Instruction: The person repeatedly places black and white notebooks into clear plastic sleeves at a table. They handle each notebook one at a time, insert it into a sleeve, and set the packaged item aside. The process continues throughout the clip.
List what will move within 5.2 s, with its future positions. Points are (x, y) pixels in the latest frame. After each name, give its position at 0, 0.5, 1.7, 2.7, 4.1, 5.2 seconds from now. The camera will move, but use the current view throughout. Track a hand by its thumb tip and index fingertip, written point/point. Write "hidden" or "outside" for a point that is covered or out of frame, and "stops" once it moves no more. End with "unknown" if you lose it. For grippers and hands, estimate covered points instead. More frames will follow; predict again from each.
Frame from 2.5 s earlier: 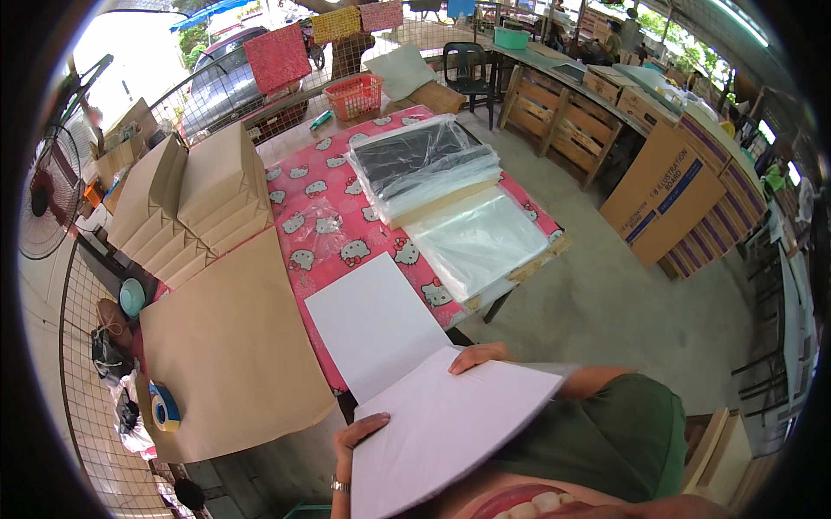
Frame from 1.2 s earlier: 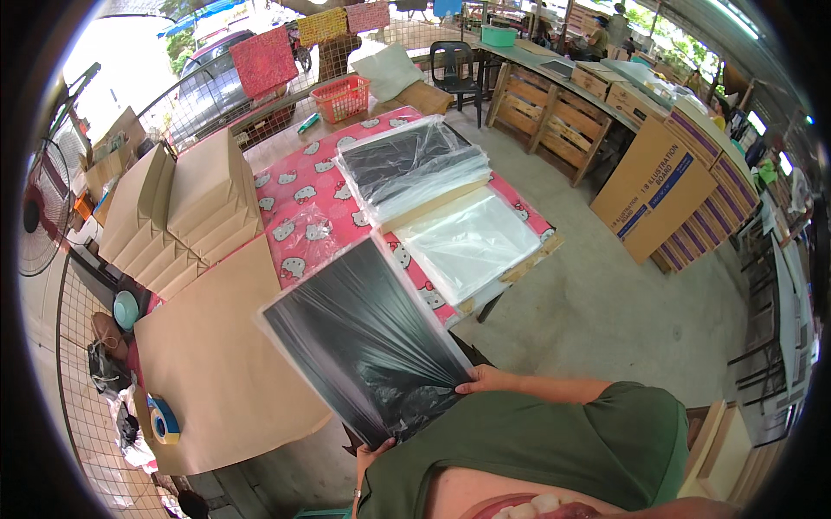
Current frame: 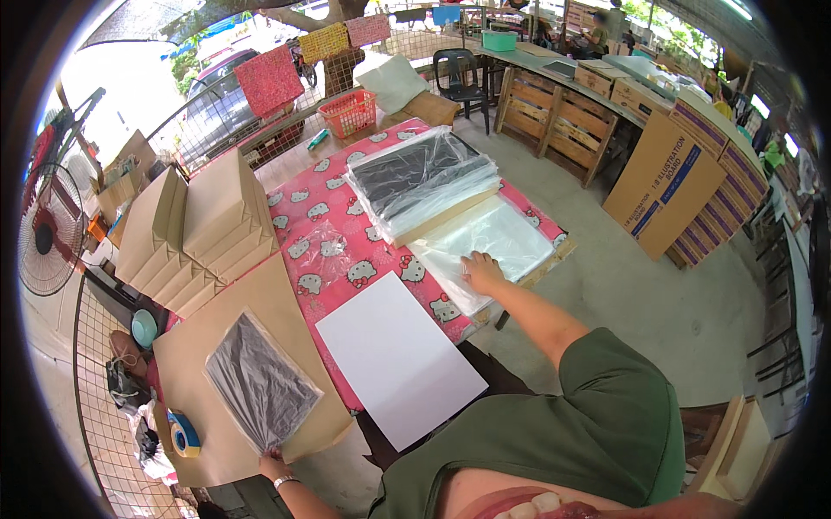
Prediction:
clear plastic sleeve: (483, 249) (486, 251) (487, 276) (459, 403) (411, 421) (423, 407)
left hand: (264, 448)/(263, 447) (279, 444)/(276, 437) (425, 396)/(412, 374) (402, 397)/(403, 402) (319, 414)/(334, 412) (347, 433)/(355, 412)
right hand: (464, 274)/(465, 256) (470, 275)/(467, 269) (460, 340)/(449, 335) (408, 372)/(401, 364) (438, 410)/(430, 414) (421, 341)/(424, 355)

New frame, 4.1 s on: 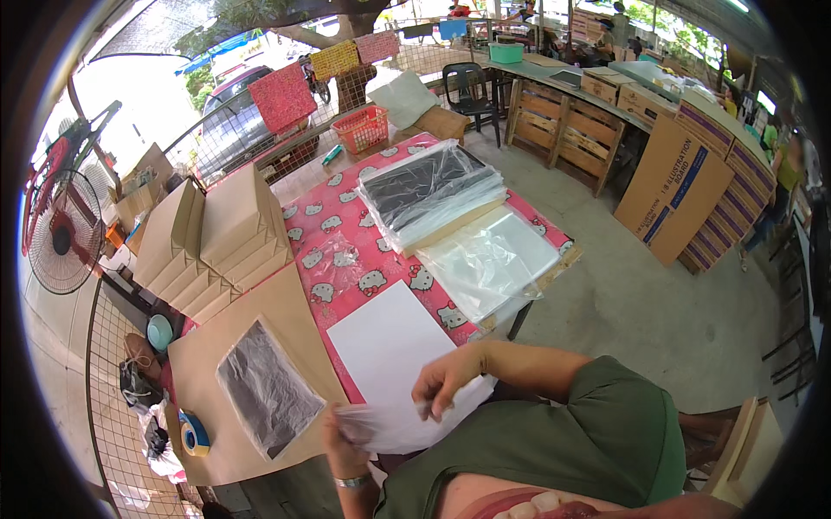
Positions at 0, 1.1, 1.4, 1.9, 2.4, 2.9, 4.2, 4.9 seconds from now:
clear plastic sleeve: (409, 418) (420, 403) (433, 369) (415, 374) (385, 345) (365, 308) (459, 248) (373, 313)
left hand: (324, 413)/(339, 412) (349, 430)/(358, 410) (392, 431)/(401, 424) (357, 416)/(376, 411) (308, 380)/(324, 374) (315, 325)/(317, 329) (400, 248)/(404, 248) (332, 334)/(332, 332)
right hand: (439, 411)/(431, 415) (424, 344)/(427, 357) (450, 289)/(439, 298) (449, 313)/(437, 319) (430, 284)/(425, 285) (398, 275)/(392, 272) (485, 196)/(481, 185) (399, 289)/(399, 287)

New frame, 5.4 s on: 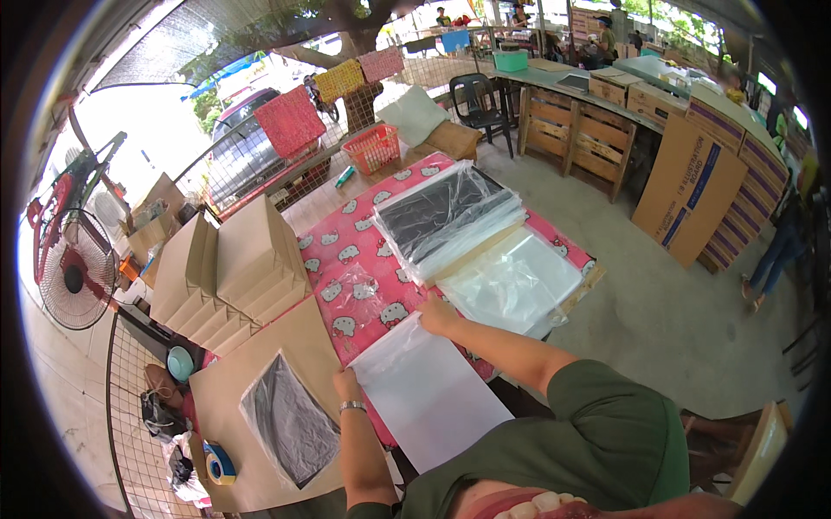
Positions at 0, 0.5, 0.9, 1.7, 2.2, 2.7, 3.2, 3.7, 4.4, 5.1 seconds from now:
white notebook: (431, 392) (426, 400) (427, 454) (436, 431) (476, 463) (474, 459) (460, 452) (455, 451) (478, 457) (394, 368)
clear plastic sleeve: (392, 348) (385, 355) (428, 440) (435, 431) (476, 463) (475, 459) (460, 452) (454, 451) (479, 457) (394, 368)
left hand: (349, 367)/(353, 364) (303, 373)/(301, 382) (297, 460)/(306, 453) (364, 427)/(376, 425) (384, 445)/(388, 440) (385, 441)/(391, 434) (390, 440)/(397, 438) (402, 437)/(407, 435) (385, 459)/(388, 452) (409, 432)/(402, 423)
right hand: (421, 318)/(417, 309) (425, 300)/(412, 283) (513, 377)/(474, 351) (484, 373)/(468, 364) (496, 380)/(484, 373) (489, 387)/(485, 389) (495, 377)/(490, 376) (490, 380)/(487, 379) (523, 415)/(510, 387) (477, 395)/(472, 382)

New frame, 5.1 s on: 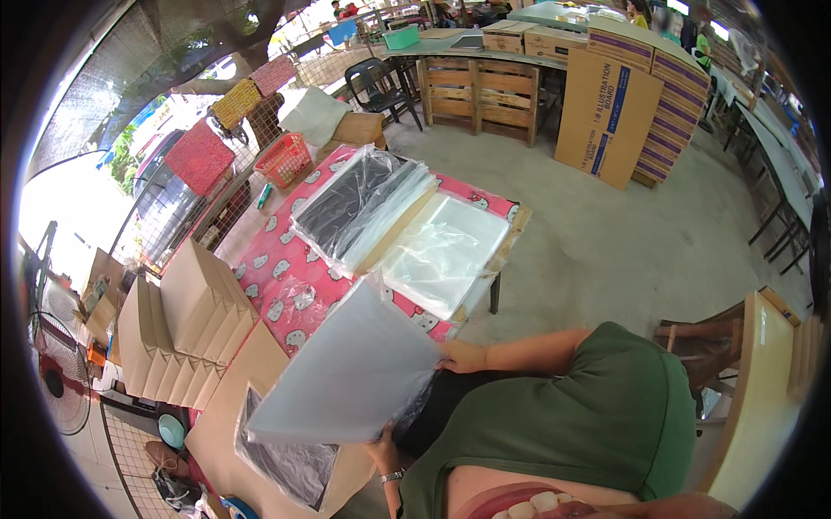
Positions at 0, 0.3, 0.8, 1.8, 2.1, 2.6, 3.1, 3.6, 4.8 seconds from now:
black notebook in clear sleeve: (288, 465) (288, 465) (288, 465) (283, 451) (292, 454) (272, 451) (399, 387) (426, 388) (380, 399)
white notebook: (351, 367) (344, 359) (338, 359) (384, 381) (387, 374) (386, 376) hidden hidden hidden
clear plastic sleeve: (351, 367) (344, 359) (338, 359) (384, 381) (387, 374) (386, 376) hidden hidden hidden
left hand: (389, 424)/(379, 418) (389, 423)/(379, 418) (387, 421)/(377, 418) (307, 492)/(304, 508) (322, 500)/(322, 501) (304, 491)/(308, 479) (387, 450)/(381, 445) (372, 454)/(365, 451) (323, 443)/(303, 434)
right hand: (437, 368)/(428, 357) (435, 365)/(426, 347) (433, 362)/(423, 339) (453, 380)/(443, 373) (450, 378)/(444, 370) (444, 382)/(439, 377) (446, 376)/(437, 378) (445, 397)/(423, 383) (404, 382)/(396, 364)

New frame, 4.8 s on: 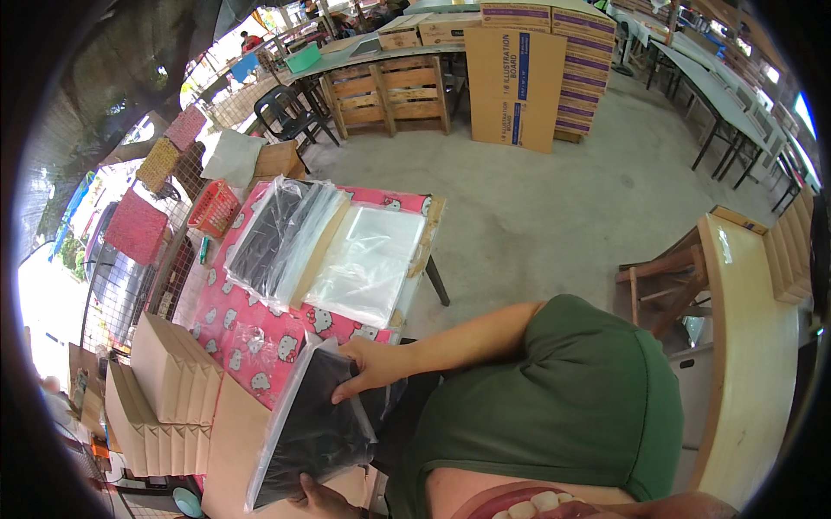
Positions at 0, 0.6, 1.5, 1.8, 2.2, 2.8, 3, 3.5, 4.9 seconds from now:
black notebook in clear sleeve: (316, 423) (309, 417) (326, 415) (326, 416) (327, 416) (313, 419) (318, 416) (331, 405) (349, 428)
left hand: (305, 475)/(286, 471) (342, 446)/(328, 444) (359, 449)/(343, 448) (293, 479)/(274, 469) (296, 480)/(281, 473) (282, 472)/(239, 486) (300, 467)/(271, 471) (365, 441)/(349, 437) (334, 465)/(323, 465)
right hand: (340, 401)/(331, 386) (369, 391)/(363, 383) (395, 389)/(387, 383) (395, 389)/(389, 383) (385, 390)/(356, 364) (337, 389)/(324, 369) (356, 389)/(347, 371) (395, 389)/(389, 380) (425, 386)/(416, 378)

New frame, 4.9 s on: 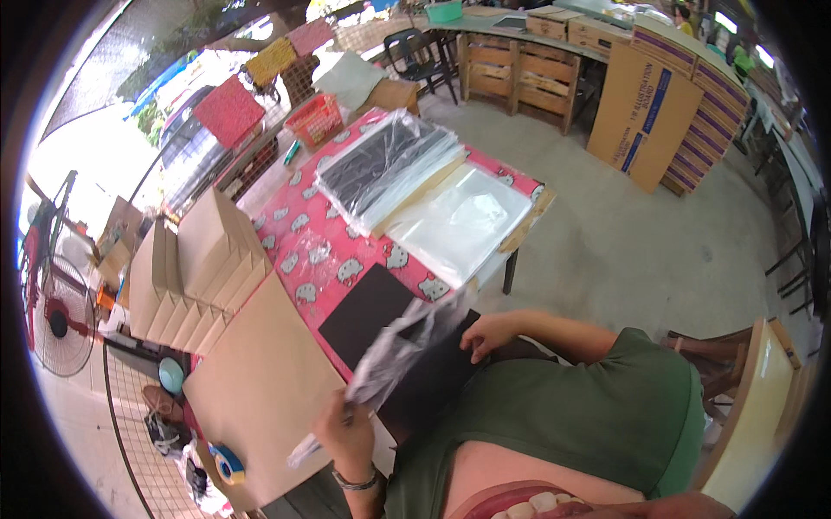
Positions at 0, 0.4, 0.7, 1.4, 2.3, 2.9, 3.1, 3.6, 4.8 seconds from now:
black notebook in clear sleeve: (396, 370) (321, 333) (355, 333) (362, 151) (369, 162) (380, 161) stops
clear plastic sleeve: (461, 223) (461, 223) (461, 223) (461, 223) (461, 223) (461, 223) (464, 225) (454, 238) (420, 363)
left hand: (360, 400)/(350, 395) (274, 393)/(280, 384) (284, 392)/(289, 386) (324, 389)/(311, 392) (324, 388)/(311, 392) (322, 387)/(308, 389) (322, 384)/(309, 386) (323, 388)/(309, 388) (364, 382)/(368, 380)
right hand: (473, 359)/(467, 348) (415, 343)/(401, 323) (413, 326)/(406, 312) (385, 159)/(385, 166) (379, 183)/(384, 182) (456, 226)/(453, 225) (453, 238)/(450, 215) (441, 279)/(444, 275) (393, 337)/(396, 345)

